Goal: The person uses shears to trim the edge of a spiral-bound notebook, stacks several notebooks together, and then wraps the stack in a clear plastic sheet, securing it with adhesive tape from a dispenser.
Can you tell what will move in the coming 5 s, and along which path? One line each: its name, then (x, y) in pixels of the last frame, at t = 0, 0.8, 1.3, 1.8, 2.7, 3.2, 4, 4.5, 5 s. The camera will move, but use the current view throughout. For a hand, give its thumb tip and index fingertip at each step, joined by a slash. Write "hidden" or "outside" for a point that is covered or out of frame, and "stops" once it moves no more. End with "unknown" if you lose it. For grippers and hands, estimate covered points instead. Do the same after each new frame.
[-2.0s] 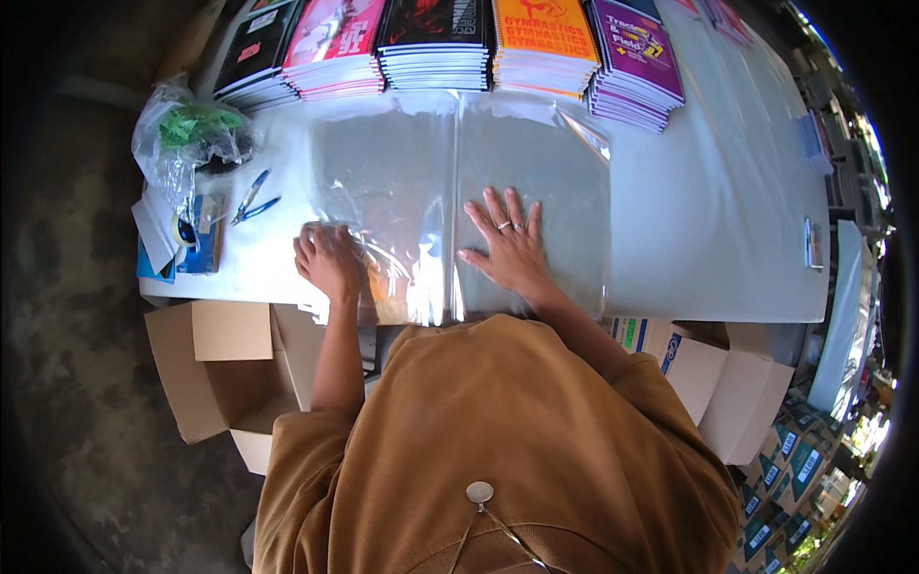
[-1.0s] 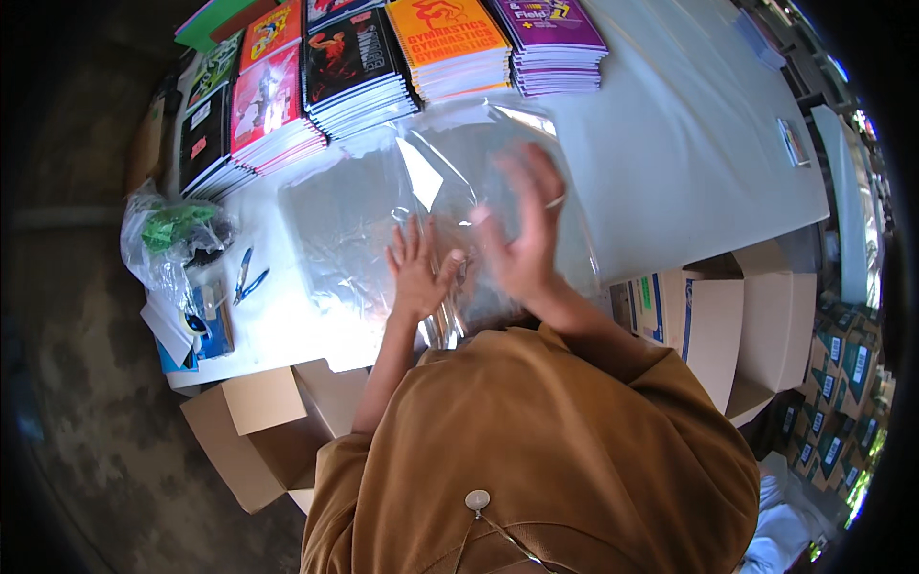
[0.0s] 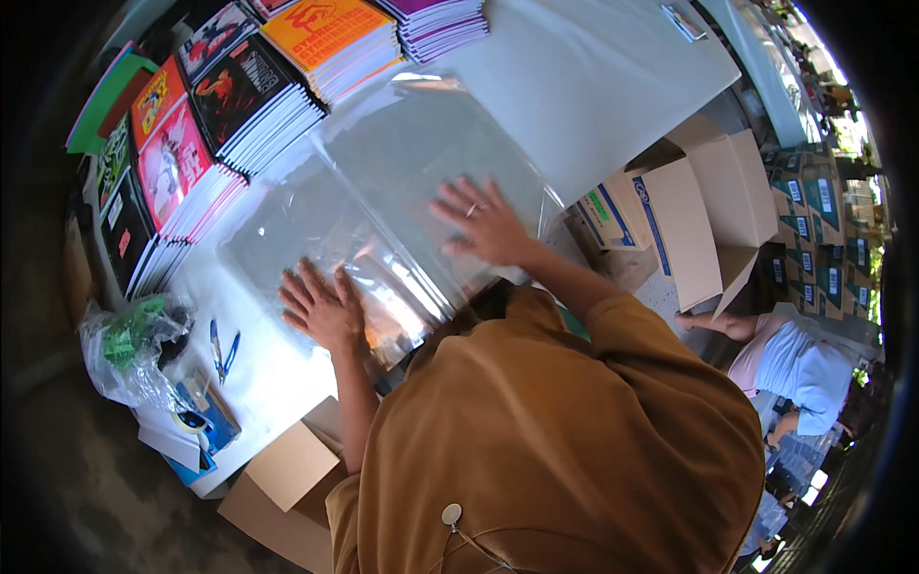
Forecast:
clear plastic sheet: (391, 222) (373, 208) (370, 217) stops
purple track and field notebook: (428, 6) (428, 6) outside outside (361, 156) stops
orange gymnastics notebook: (324, 29) (324, 29) (324, 29) (217, 46) (243, 196) stops
black basketball notebook: (244, 89) (244, 89) (244, 89) (243, 86) (242, 80) (289, 89) (432, 201) stops
pink tennis notebook: (174, 161) (174, 161) (174, 161) (174, 161) (168, 172) (90, 245) (386, 222) (310, 246) (310, 246)
black notebook with pink logo: (125, 230) (125, 230) (125, 230) (125, 230) (125, 230) (126, 230) (127, 230) (287, 216) (358, 219)
left hand: (339, 273)/(300, 263) (372, 330)/(329, 314) (352, 94)/(315, 58) (208, 116)/(215, 114) (205, 138)/(169, 155) (140, 263)/(134, 252) (157, 229)/(135, 239) (229, 252)/(236, 245) (132, 146)/(118, 142)
right hand: (449, 242)/(439, 202) (525, 233)/(511, 191) (405, 24)/outside (507, 25)/(496, 19) (218, 119)/(251, 57) (317, 88)/(283, 85) (397, 202)/(384, 164) (406, 105)/(395, 99) (212, 44)/(211, 35)

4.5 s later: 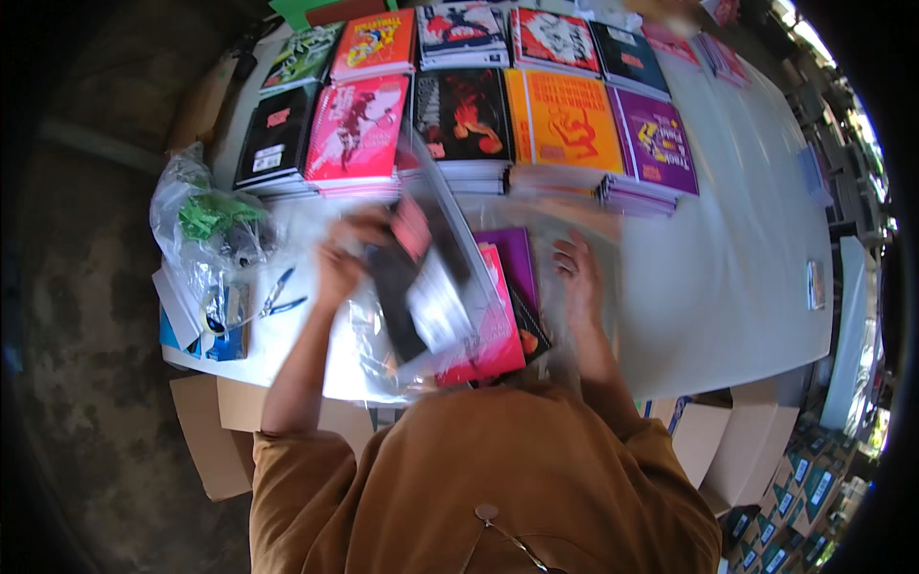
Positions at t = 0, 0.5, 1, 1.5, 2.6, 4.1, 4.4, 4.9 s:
black notebook with pink logo: (428, 265) (473, 306) (473, 306) (473, 306) hidden hidden hidden hidden
green patterned notebook: (302, 56) (317, 45) (316, 54) (313, 54) (434, 255) stops
white and navy karate notebook: (461, 29) (461, 29) (477, 34) outside (477, 341) hidden hidden hidden
orange-red volleyball notebook: (373, 43) (373, 43) (373, 43) (388, 45) (285, 240) (428, 296) stops
teal and black notebook: (629, 57) (629, 57) (629, 57) (629, 57) (629, 57) (629, 57) (634, 65) (521, 208)
left hand: (359, 241)/(369, 242) (341, 60)/(331, 44) (376, 48)/(348, 48) (386, 53)/(337, 56) (309, 315)/(289, 300) (468, 323)/(453, 287) (453, 334)/(457, 296) (421, 302)/(416, 280)
right hand: (575, 249)/(570, 231) (471, 44)/(474, 33) (460, 46)/(480, 38) (554, 36)/(542, 24) (546, 298)/(525, 288) (556, 153)/(547, 140) (630, 86)/(621, 76) (539, 254)/(538, 217)

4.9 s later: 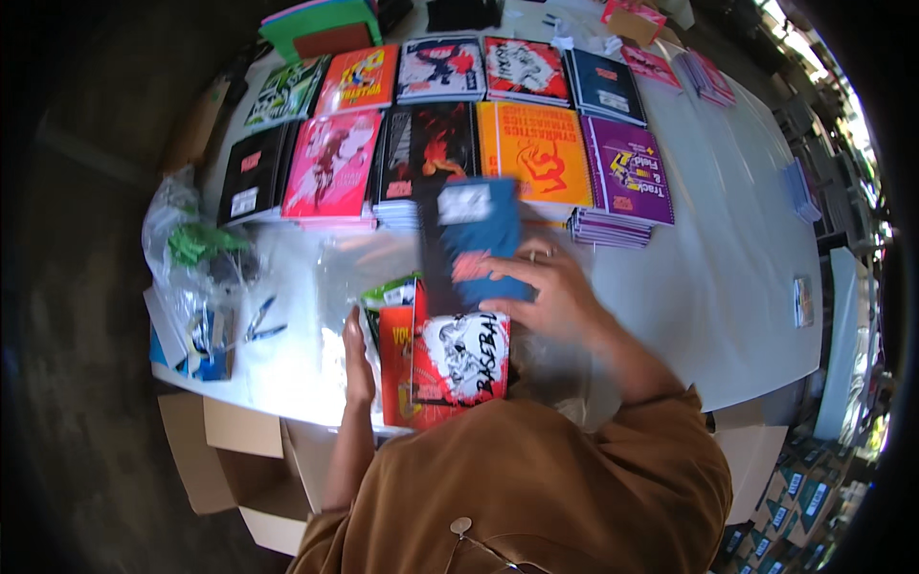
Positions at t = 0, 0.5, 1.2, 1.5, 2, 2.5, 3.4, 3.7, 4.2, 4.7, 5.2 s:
orange-red volleyball notebook: (399, 366) (425, 415) hidden hidden hidden hidden hidden hidden hidden hidden hidden
red and white baseball notebook: (462, 349) (502, 352) hidden hidden hidden hidden hidden hidden hidden hidden hidden
teal and black notebook: (474, 247) (438, 339) (442, 380) (449, 389) (460, 338) (448, 332) stops
blue tape dispenser: (210, 342) (210, 342) (210, 342) (210, 342) (210, 342) (210, 342) (216, 345) (270, 391) (278, 290) (293, 359) (294, 376)
roll of clear tape: (200, 337) (200, 337) (200, 337) (200, 337) (200, 337) (200, 337) (208, 331) (264, 377) (271, 275) (291, 349) (293, 364)
left hand: (386, 338)/(383, 315) (411, 347)/(384, 303) (413, 436)/(374, 345) (423, 446)/(398, 366) (437, 405)/(430, 374) (413, 331)/(389, 340) (222, 365)/(201, 373) (275, 413)/(248, 412) (289, 315)/(261, 326) (297, 396)/(270, 388) (285, 415)/(271, 403)
right hand: (494, 291)/(493, 254) (478, 329)/(475, 327) (487, 442)/(502, 349) (474, 442)/(494, 365) (469, 408)/(480, 361) (481, 343)/(494, 348) (521, 348)/(531, 320) (524, 349)/(529, 323) (526, 348)/(526, 328) (410, 353)/(399, 338) (299, 361)/(281, 356)

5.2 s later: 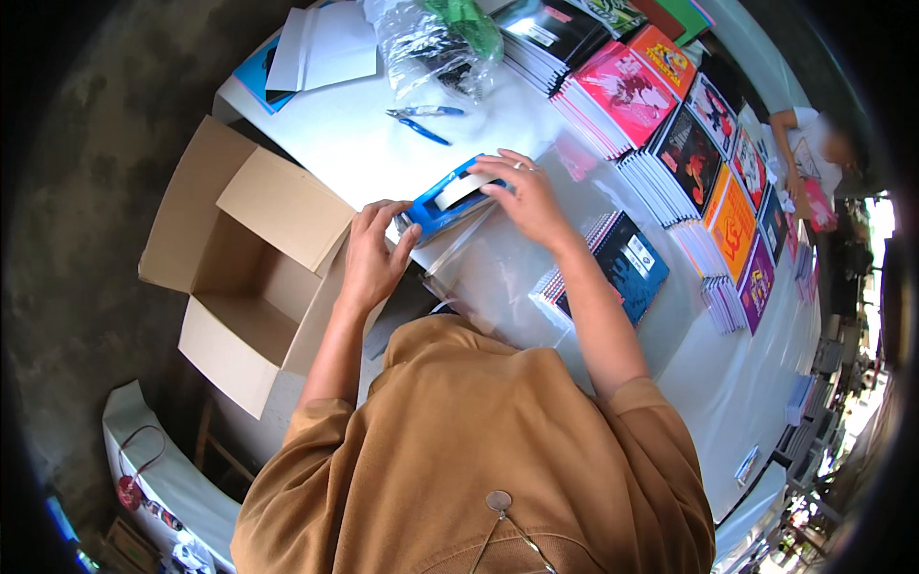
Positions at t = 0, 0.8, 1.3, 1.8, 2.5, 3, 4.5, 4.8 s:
roll of clear tape: (462, 189) (466, 184) (463, 192) (466, 204) (467, 200) (475, 204) stops
left hand: (417, 230)/(406, 205) (431, 224)/(427, 188) (413, 228)/(413, 177) (407, 222)/(421, 165) (400, 205)/(398, 152) (433, 235)/(424, 205) (536, 234)/(524, 207) (541, 233)/(529, 207)
right hand: (482, 192)/(470, 172) (505, 185)/(491, 156) (491, 205)/(489, 184) (494, 225)/(499, 202) (460, 220)/(484, 177) (521, 406)/(516, 405) (510, 479)/(508, 470) (515, 482)/(509, 475)

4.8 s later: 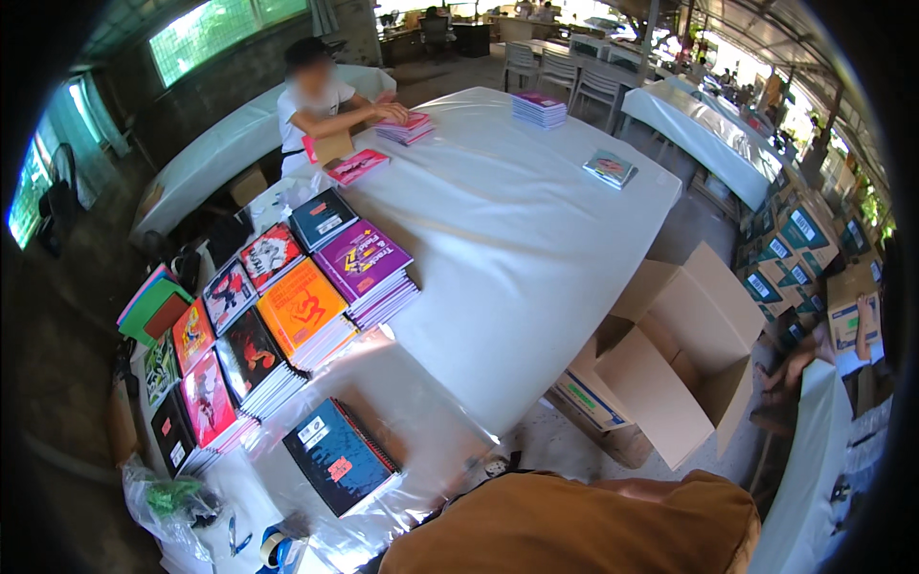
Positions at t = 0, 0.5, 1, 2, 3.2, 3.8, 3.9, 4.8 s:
left hand: (314, 493)/(300, 492) (307, 472)/(295, 472) (304, 466)/(293, 465) (365, 446)/(353, 444) outside outside/(272, 573) outside/(281, 573) outside
right hand: (576, 506)/(572, 506) (562, 490)/(560, 499) (557, 485)/(554, 496) (492, 446)/(492, 444) (463, 473)/(453, 470) (286, 559)/(271, 554) (284, 562)/(270, 558) (294, 542)/(280, 536)

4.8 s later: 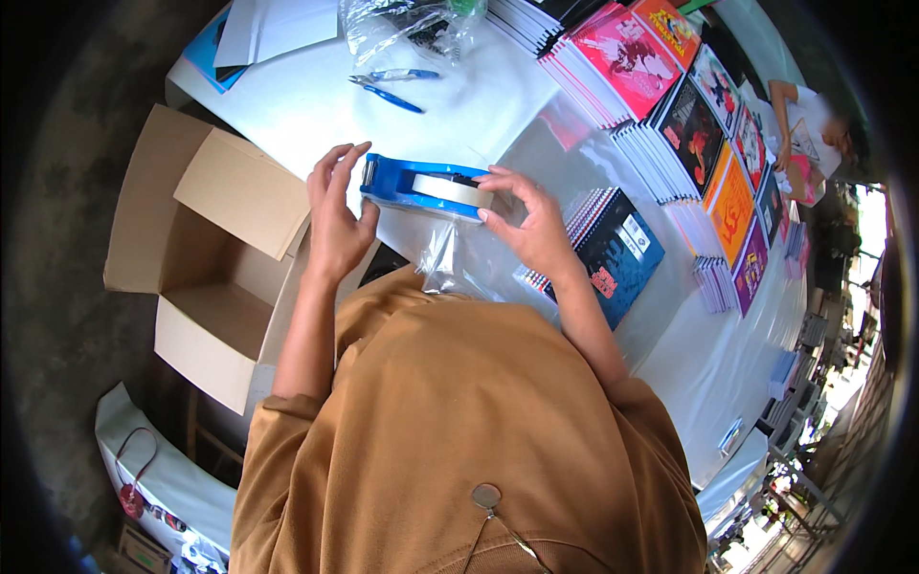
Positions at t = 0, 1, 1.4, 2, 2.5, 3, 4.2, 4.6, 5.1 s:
roll of clear tape: (451, 189) (449, 210) (452, 209) (455, 210) (459, 216) (458, 219) (454, 210) (457, 220) (460, 211)
left hand: (373, 200)/(371, 149) (457, 227)/(430, 203) (452, 230)/(433, 207) (428, 212)/(427, 203) (428, 207)/(431, 193) (421, 217)/(427, 211) (427, 211)/(425, 198) (424, 223)/(425, 218) (435, 227)/(430, 216)
right hand: (479, 213)/(484, 190) (463, 243)/(478, 226) stops

